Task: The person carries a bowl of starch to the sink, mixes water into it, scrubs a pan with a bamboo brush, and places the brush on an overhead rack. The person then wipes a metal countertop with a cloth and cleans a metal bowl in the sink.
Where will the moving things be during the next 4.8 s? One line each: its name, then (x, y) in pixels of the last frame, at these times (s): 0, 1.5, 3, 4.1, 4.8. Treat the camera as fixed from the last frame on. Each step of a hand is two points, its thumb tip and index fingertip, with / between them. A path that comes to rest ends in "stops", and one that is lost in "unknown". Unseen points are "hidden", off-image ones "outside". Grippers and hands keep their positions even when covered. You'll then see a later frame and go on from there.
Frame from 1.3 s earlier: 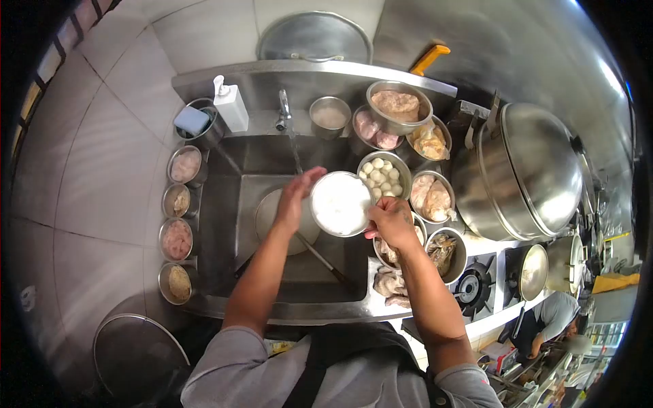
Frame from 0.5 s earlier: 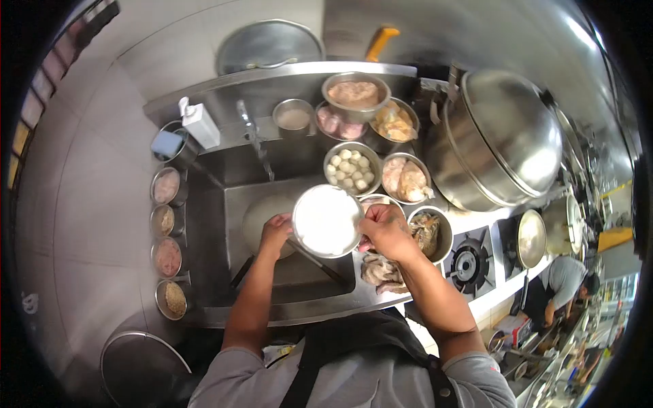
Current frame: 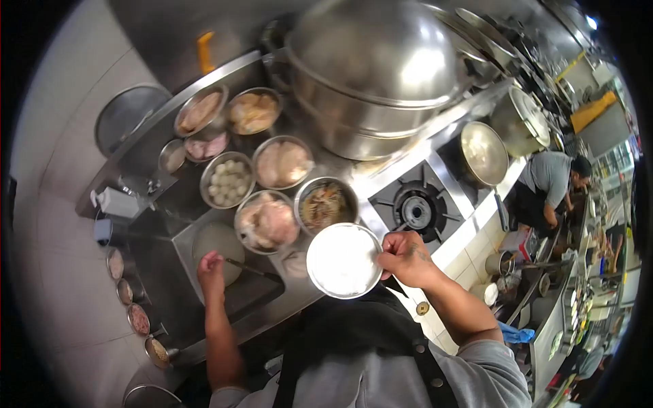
metal bowl of white starch: (345, 260) (549, 289) (590, 239) (583, 270) (581, 272)
left hand: (222, 258)/(218, 253) (541, 278)/(542, 273) (586, 230)/(587, 228) (582, 263)/(582, 263) (579, 261)/(578, 261)
right hand: (379, 256)/(388, 263) (551, 299)/(549, 303) (566, 332)/(563, 336) (553, 328)/(553, 336) (556, 323)/(556, 334)

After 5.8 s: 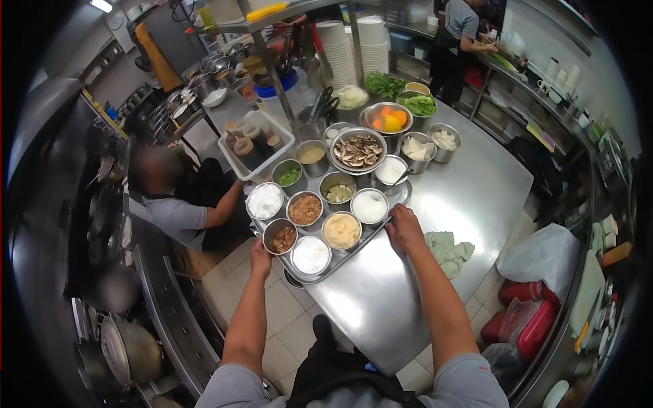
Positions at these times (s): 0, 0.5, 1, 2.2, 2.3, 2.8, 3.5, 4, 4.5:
light green cloth: (447, 253) (435, 263) (403, 334) (555, 377) (562, 362) (603, 273) (572, 193) (563, 198) (551, 272)
light green cloth: hidden hidden (597, 239) (597, 239) (597, 239) (597, 239) (598, 237) (569, 208) (502, 205)
steel tray of ingredient cups: (326, 204) (328, 209) (340, 203) stops
left hand: (269, 242)/(272, 234) (269, 244)/(274, 241) (329, 364)/(332, 362) (526, 356)/(523, 347) (524, 334)/(519, 328) (538, 226)/(531, 226) (572, 195)/(565, 191) (558, 199)/(549, 196) (545, 285)/(534, 276)
right hand: (391, 225)/(392, 213) (424, 258)/(435, 241) (388, 340)/(389, 326) (556, 378)/(556, 377) (569, 362)/(567, 360) (603, 272)/(605, 278) (600, 221)/(603, 222) (578, 197)/(575, 195) (520, 187)/(510, 166)

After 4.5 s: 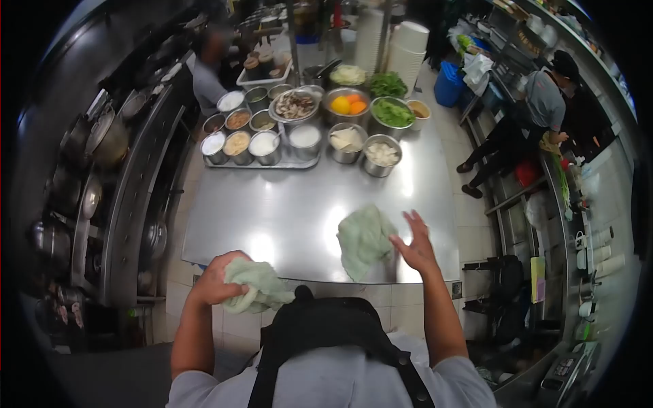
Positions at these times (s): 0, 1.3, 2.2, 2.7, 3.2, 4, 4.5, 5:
light green cloth: (255, 286) (292, 244) (477, 399) hidden hidden hidden hidden hidden
light green cloth: (365, 241) (364, 229) (322, 229) (303, 226) (292, 230) (274, 236) stops
left hand: (246, 289)/(251, 271) (270, 237)/(283, 216) (359, 234)/(360, 227) (338, 236)/(338, 226) unknown
right hand: (393, 240)/(407, 216) (358, 227)/(368, 211) outside/(481, 401) (485, 371)/(491, 373) unknown

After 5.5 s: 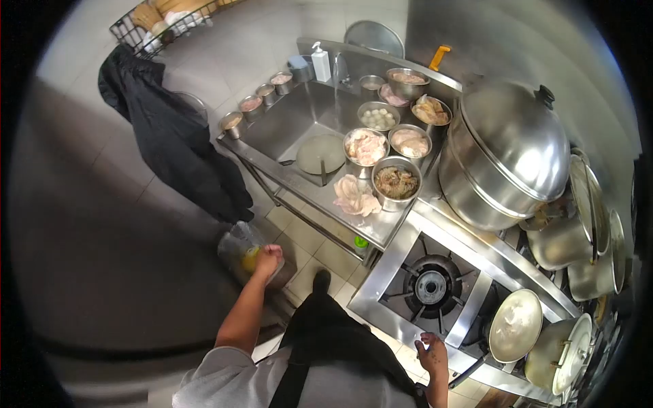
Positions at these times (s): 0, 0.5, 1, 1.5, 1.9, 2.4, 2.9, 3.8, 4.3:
long-handled metal ladle: (323, 170) (323, 170) (323, 170) (327, 131) (323, 111) (322, 108) (323, 108) (319, 102) (315, 99)
left hand: (280, 250)/(282, 249) (325, 102)/(327, 104) (328, 165)/(326, 171) (332, 142)/(331, 150) (333, 132)/(334, 143) (339, 94)/(343, 103) (344, 123)/(342, 122) (339, 124)/(338, 126) (339, 124)/(337, 129)
right hand: (418, 343)/(425, 337) (401, 280)/(407, 279) (379, 242)/(386, 242) (314, 154)/(322, 151) (318, 145)/(327, 148) (315, 137)/(313, 140) (312, 147)/(317, 148) (313, 132)/(309, 134) (304, 131)/(308, 131)

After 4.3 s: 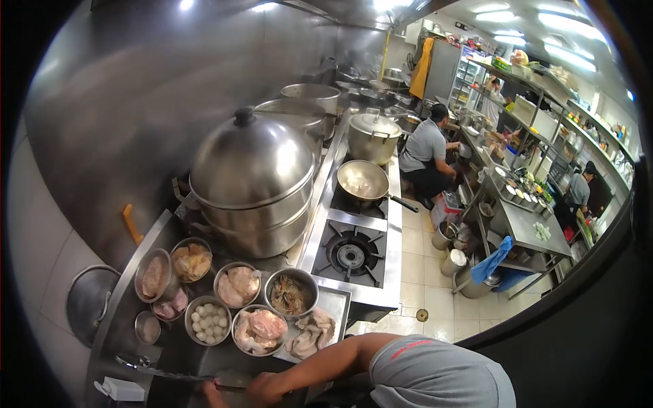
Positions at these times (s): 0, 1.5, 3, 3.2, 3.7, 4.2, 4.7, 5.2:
long-handled metal ladle: (237, 388) (282, 100) hidden hidden hidden hidden hidden hidden
bamboo brush: hidden hidden hidden hidden (224, 394) (230, 388) (236, 390) (237, 376)
left hand: (203, 376)/(208, 379) outside unknown
right hand: (263, 403)/(258, 399) (323, 111)/(317, 100) unknown

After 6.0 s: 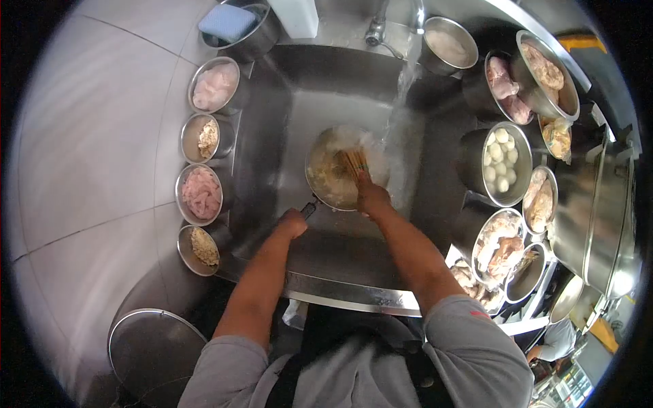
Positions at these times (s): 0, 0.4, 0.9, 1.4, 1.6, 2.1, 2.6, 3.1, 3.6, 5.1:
bamboo brush: (360, 175) (336, 196) (345, 163) (345, 167) (334, 193) (338, 194) (334, 192) (345, 170) (384, 177) (339, 207)
metal pan with black handle: (347, 168) (348, 168) (348, 167) (350, 168) (351, 169) (352, 170) (352, 169) (350, 167) (354, 153) (336, 159)
left hand: (298, 227)/(295, 226) (298, 224)/(295, 223) (302, 226)/(299, 226) (303, 225)/(300, 223) (301, 225)/(298, 224) (301, 224)/(299, 223) (301, 225)/(299, 223) (301, 223)/(298, 223) (328, 217)/(319, 221) (291, 216)/(289, 214)
right hand: (366, 209)/(361, 187) (356, 207)/(352, 195) (343, 203)/(347, 181) (340, 195)/(351, 170) (344, 211)/(343, 185) (350, 205)/(349, 184) (341, 210)/(341, 183) (334, 201)/(342, 186) (382, 206)/(393, 170) (357, 232)/(352, 206)

